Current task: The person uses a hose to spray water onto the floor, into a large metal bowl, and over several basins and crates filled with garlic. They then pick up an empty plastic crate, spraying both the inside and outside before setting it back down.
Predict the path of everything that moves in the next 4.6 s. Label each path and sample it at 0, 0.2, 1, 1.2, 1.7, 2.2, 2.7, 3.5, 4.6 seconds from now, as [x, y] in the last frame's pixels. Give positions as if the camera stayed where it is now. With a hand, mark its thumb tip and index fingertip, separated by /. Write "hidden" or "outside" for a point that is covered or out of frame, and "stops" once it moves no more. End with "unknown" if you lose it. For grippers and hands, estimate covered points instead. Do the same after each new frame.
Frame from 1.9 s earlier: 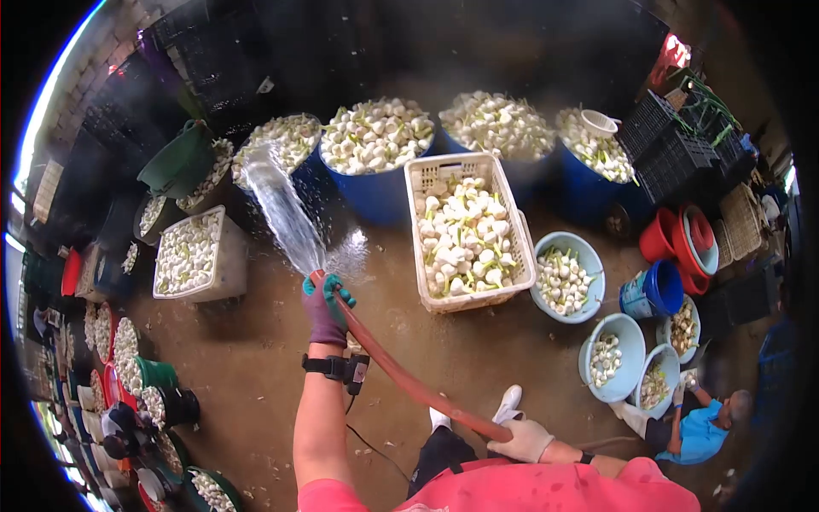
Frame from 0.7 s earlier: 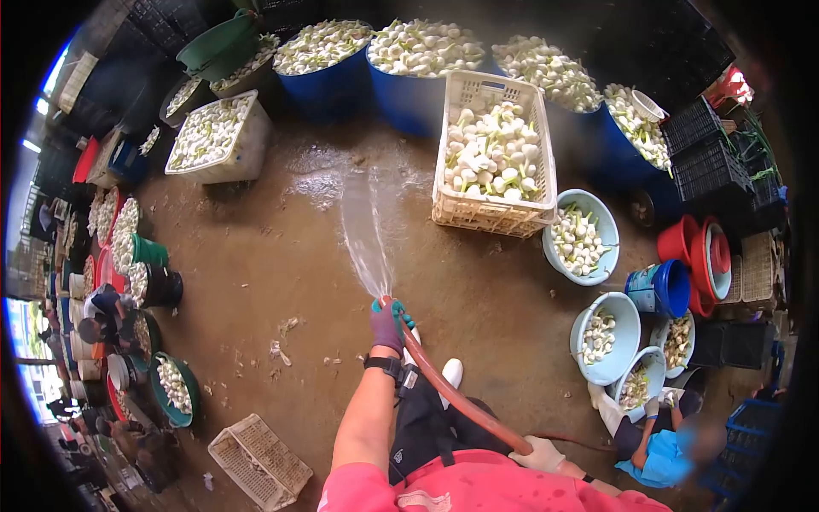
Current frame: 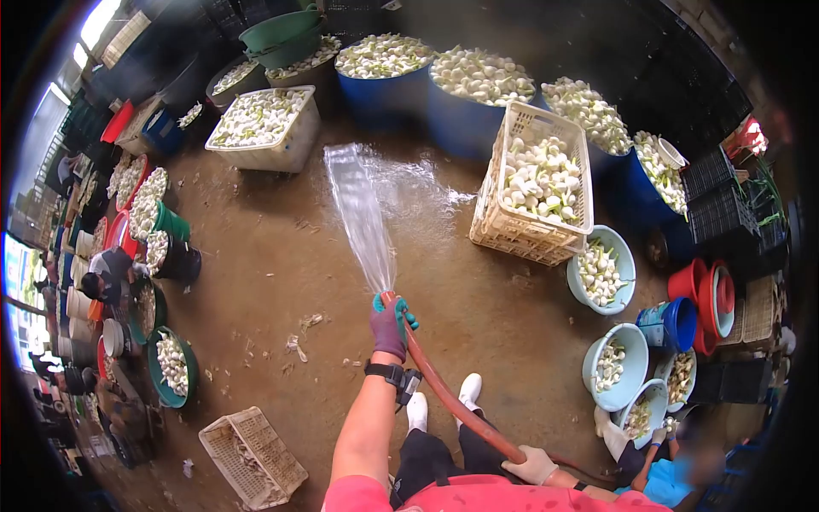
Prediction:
red rubber hose: [443, 393] [423, 399] [358, 420] [360, 424] [402, 450] [450, 480] [436, 470] [475, 500] [371, 485]
left hand: [399, 300]/[392, 298] [380, 311]/[375, 310] [302, 350]/[299, 348] [302, 355]/[298, 354] [365, 377]/[361, 376] [429, 408]/[425, 408] [383, 405]/[379, 407] [419, 454]/[421, 458] [319, 451]/[318, 453]
right hand: [504, 466]/[513, 460] [489, 472]/[500, 466] [445, 481]/[458, 472] [446, 483]/[460, 474] outside/[485, 507] outside outside/[513, 509] outside [430, 504]/[444, 495]

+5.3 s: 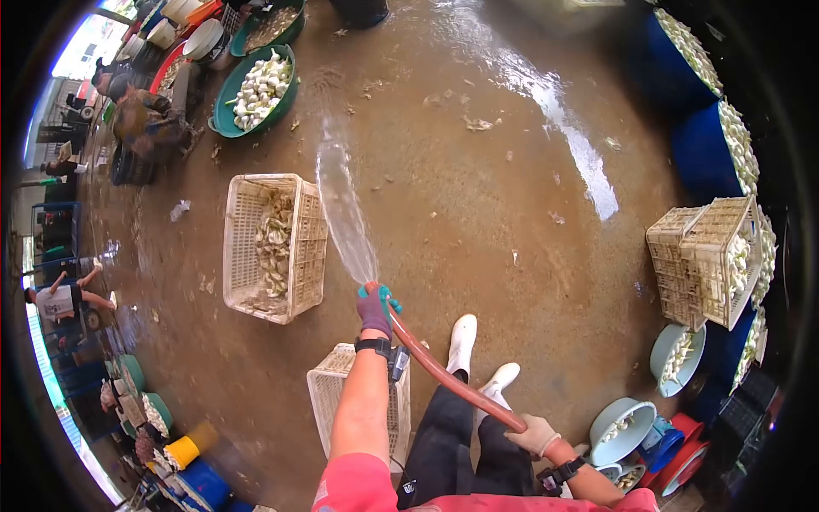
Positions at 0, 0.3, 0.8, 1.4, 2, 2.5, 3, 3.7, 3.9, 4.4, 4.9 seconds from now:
red rubber hose: [440, 374] [444, 381] [468, 390] [472, 316] [487, 267] [464, 91] [511, 150] [567, 130] [551, 109] [513, 107] [511, 207]
left hand: [380, 284]/[378, 287] [390, 300]/[386, 303] [422, 304]/[416, 306] [432, 214]/[427, 214] [471, 172]/[466, 173] [462, 16]/[456, 16] [505, 65]/[498, 63] [547, 62]/[539, 60] [524, 44]/[517, 42] [483, 41]/[475, 41] [481, 136]/[478, 139]
right hand: [507, 435]/[517, 428] [513, 444]/[526, 438] [529, 454]/[539, 447] [533, 411]/[541, 406] [531, 377]/[535, 381] [507, 230]/[517, 251] [555, 293]/[556, 304] [619, 252]/[614, 268] [610, 227]/[607, 244] [581, 219]/[582, 236] [592, 317]/[593, 331]

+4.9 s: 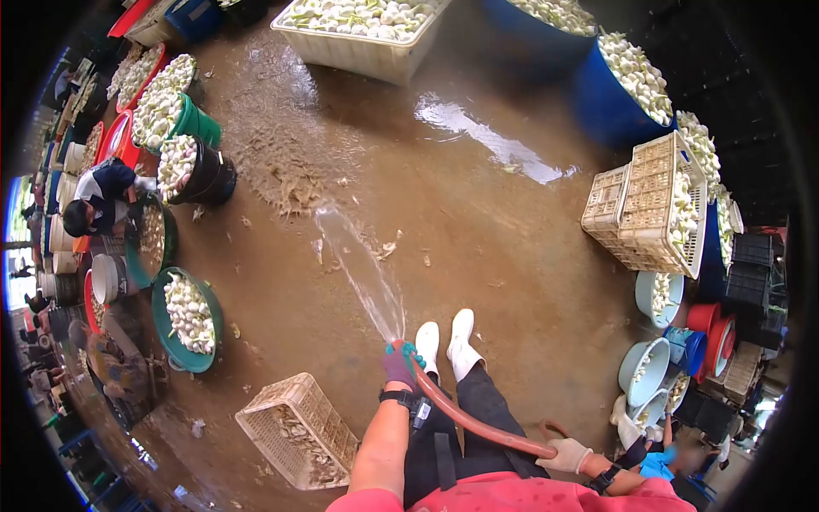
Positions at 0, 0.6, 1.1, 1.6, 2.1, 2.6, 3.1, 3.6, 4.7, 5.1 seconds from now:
red rubber hose: [458, 416] [440, 416] [402, 390] [389, 366] [390, 352] [398, 354] [440, 367] [446, 395] [380, 348] [379, 344]
left hand: [403, 342]/[403, 346] [370, 349]/[376, 358] [333, 319]/[332, 324] [314, 282]/[309, 284] [317, 259]/[311, 259] [334, 253]/[324, 249] [396, 263]/[388, 259] [411, 301]/[408, 303] [304, 250]/[295, 249] [304, 234]/[294, 233]
right hand: [537, 463]/[546, 456] [524, 452]/[532, 443] [491, 433]/[498, 423] [478, 418]/[488, 408] [479, 417]/[490, 408] [481, 426]/[492, 417] [506, 444]/[514, 436] [516, 467]/[522, 459] [473, 422]/[483, 414] [471, 428]/[483, 420]

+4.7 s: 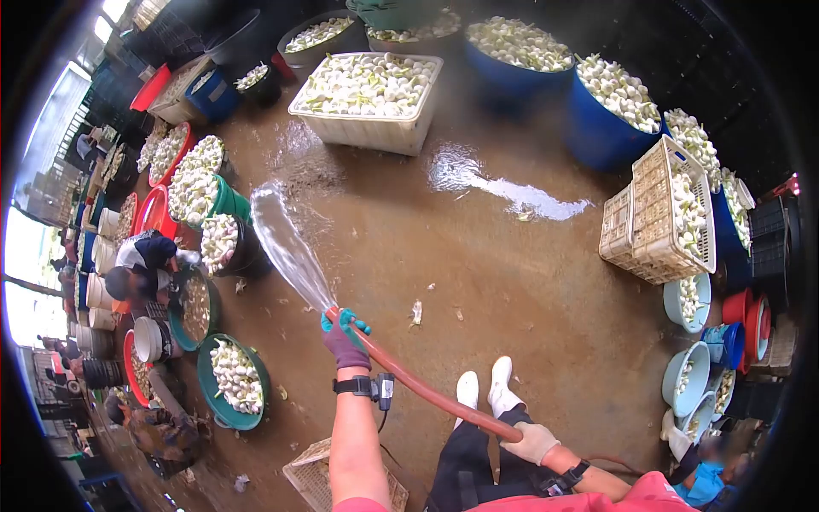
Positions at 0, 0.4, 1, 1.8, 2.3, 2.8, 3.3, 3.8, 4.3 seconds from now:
red rubber hose: [415, 385] [413, 379] [419, 381] [424, 383] [431, 392] [428, 407] [423, 400] [465, 412] [528, 382]
left hand: [345, 309]/[338, 309] [345, 296]/[337, 296] [353, 293]/[343, 288] [363, 296]/[353, 292] [366, 314]/[360, 313] [361, 339]/[354, 339] [352, 326]/[347, 326] [425, 331]/[419, 329] [517, 284]/[509, 275]
right hand: [503, 444]/[514, 437] [502, 449]/[513, 443] [506, 451]/[518, 446] [509, 451]/[521, 446] [517, 455]/[528, 447] [522, 457]/[534, 448] [513, 455]/[525, 446] [537, 476]/[546, 469] [561, 472]/[569, 469]

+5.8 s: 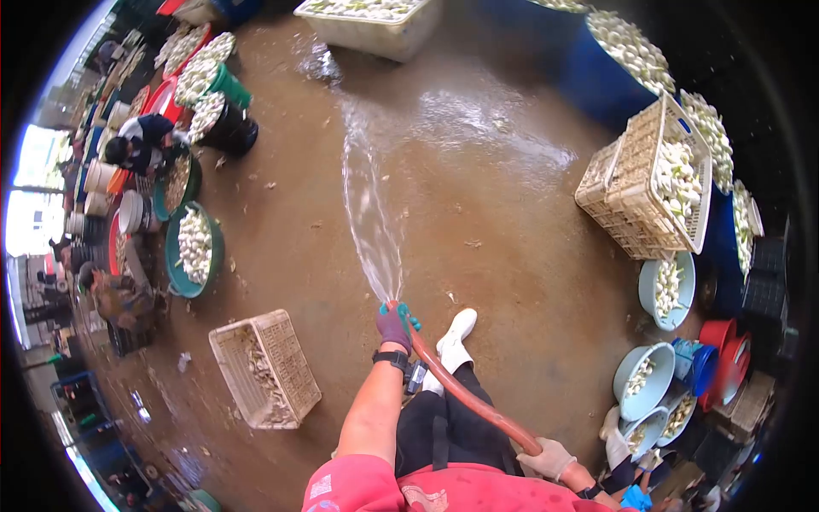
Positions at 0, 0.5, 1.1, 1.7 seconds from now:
red rubber hose: [456, 388] [392, 400] [343, 334] [312, 333]
left hand: [399, 303]/[399, 306] [335, 332]/[330, 333] [341, 358]/[341, 346] [384, 369]/[382, 363]
right hand: [519, 457]/[529, 451] [469, 454]/[480, 443] [391, 382]/[408, 371] [331, 371]/[346, 356]

